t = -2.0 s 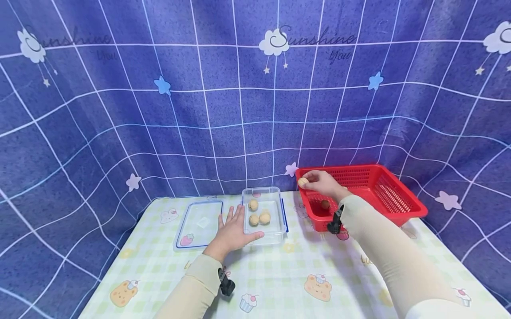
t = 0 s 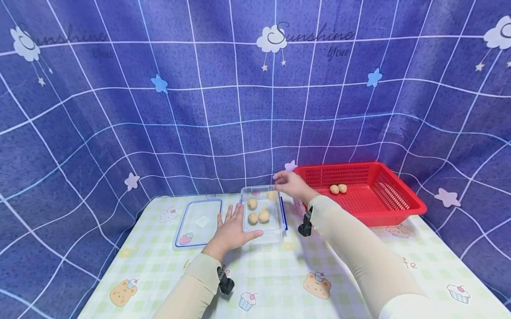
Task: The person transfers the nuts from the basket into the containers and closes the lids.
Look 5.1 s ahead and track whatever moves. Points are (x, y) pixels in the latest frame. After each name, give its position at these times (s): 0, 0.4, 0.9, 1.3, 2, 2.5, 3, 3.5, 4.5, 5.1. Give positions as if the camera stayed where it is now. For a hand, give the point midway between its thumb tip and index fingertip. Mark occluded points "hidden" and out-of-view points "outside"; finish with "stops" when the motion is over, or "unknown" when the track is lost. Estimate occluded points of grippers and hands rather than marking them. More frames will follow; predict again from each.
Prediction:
round tan nut: (272, 195) (262, 202) stops
round tan nut: (324, 203) (324, 203) (324, 203) (324, 203) (324, 203) (324, 203) (324, 203) (324, 202) (323, 191) (314, 181)
right hand: (269, 184) (276, 176) (296, 173) (307, 175) (320, 185) (318, 192) (317, 197) (319, 201) (318, 192) (309, 182)

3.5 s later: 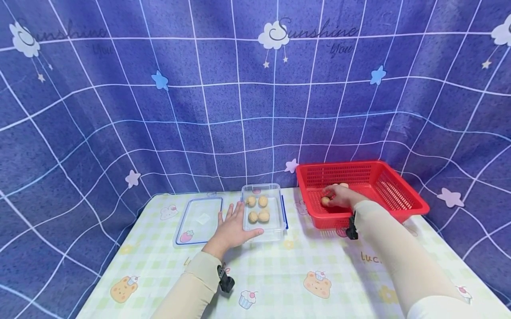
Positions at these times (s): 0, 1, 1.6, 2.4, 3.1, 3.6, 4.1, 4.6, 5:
round tan nut: (325, 201) (324, 190) (316, 180) (299, 174) (286, 177) (277, 179) (270, 184) (272, 212) (272, 212)
right hand: (320, 200) (319, 191) (310, 180) (292, 173) (280, 176) (272, 179) (263, 183) (260, 183) (274, 173)

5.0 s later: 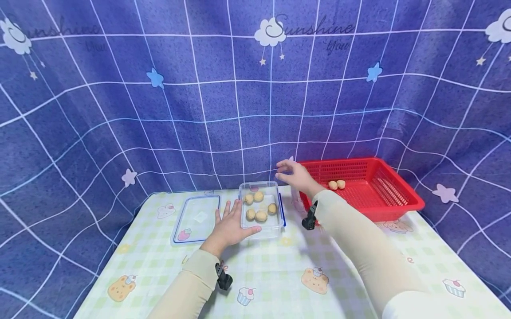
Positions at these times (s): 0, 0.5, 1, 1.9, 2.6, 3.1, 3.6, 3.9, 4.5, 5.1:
round tan nut: (341, 184) (341, 184) (341, 184) (341, 184) (341, 184) (341, 184) (339, 183) (339, 180) (333, 170) (322, 165)
right hand: (271, 171) (301, 157) (326, 152) (337, 162) (336, 170) (335, 182) (335, 185) (335, 183) (327, 170) (315, 165)

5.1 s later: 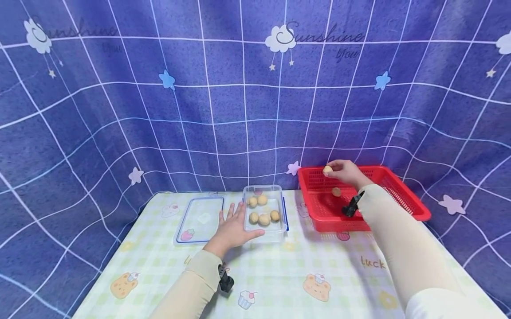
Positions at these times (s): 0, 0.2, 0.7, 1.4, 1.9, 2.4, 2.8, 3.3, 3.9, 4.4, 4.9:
round tan nut: (327, 170) (321, 169) (305, 170) (287, 174) (279, 178) (252, 210) stops
right hand: (321, 170) (315, 169) (299, 170) (280, 174) (272, 178) (276, 172) (294, 165) (314, 160) (325, 167) (328, 173) (328, 180)

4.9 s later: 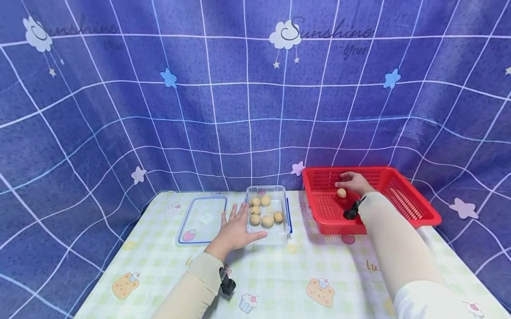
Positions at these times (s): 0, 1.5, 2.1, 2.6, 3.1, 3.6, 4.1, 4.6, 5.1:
round tan nut: (342, 192) (340, 189) (336, 182) (333, 178) (323, 177) (311, 176) (297, 178) (284, 183) (274, 189)
right hand: (333, 180) (335, 190) (330, 183) (326, 178) (316, 176) (304, 176) (289, 178) (276, 183) (266, 189)

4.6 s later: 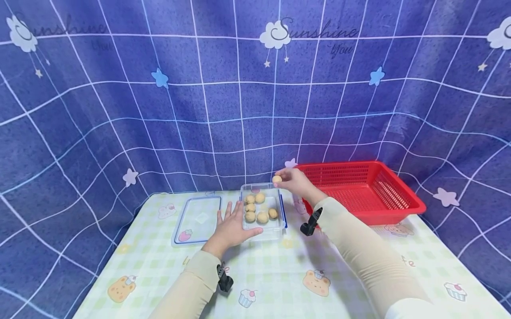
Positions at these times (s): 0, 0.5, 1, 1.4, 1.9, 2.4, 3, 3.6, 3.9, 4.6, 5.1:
round tan nut: (277, 180) (268, 186) (264, 191) (263, 195) (270, 198) stops
right hand: (269, 180) (260, 186) (257, 191) (256, 193) (262, 188) (262, 200) (264, 205) (263, 205) (263, 203) (216, 190) (211, 207)

